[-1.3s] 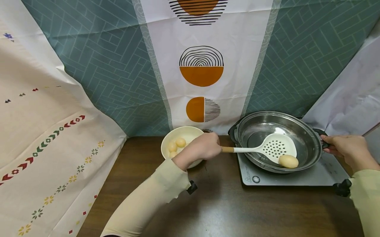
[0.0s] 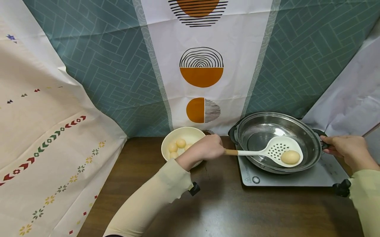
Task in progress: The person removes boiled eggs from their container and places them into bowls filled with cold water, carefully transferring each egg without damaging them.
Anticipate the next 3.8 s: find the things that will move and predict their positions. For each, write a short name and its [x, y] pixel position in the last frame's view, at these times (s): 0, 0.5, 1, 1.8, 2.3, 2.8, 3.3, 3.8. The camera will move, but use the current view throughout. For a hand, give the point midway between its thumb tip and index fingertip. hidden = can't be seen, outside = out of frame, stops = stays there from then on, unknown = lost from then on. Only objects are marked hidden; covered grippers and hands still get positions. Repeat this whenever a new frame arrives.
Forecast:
white slotted spoon with wooden handle: [264, 152] [260, 148] [254, 140] [225, 130] [202, 131] [188, 136] [176, 141] [173, 144]
light brown egg: [290, 157] [287, 150] [281, 143] [248, 126] [224, 125] [207, 129] [194, 134] [192, 139]
left hand: [220, 155] [217, 153] [211, 149] [187, 147] [167, 151] [155, 157] [144, 163] [142, 165]

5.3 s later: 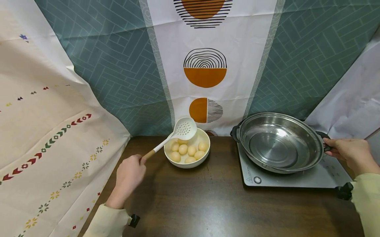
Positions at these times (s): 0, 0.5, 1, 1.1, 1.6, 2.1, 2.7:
white slotted spoon with wooden handle: [170, 137] [158, 137] [148, 148] [147, 149] [149, 151] [152, 153] hidden
left hand: [143, 161] [135, 167] [129, 175] [129, 175] [132, 175] [140, 178] unknown

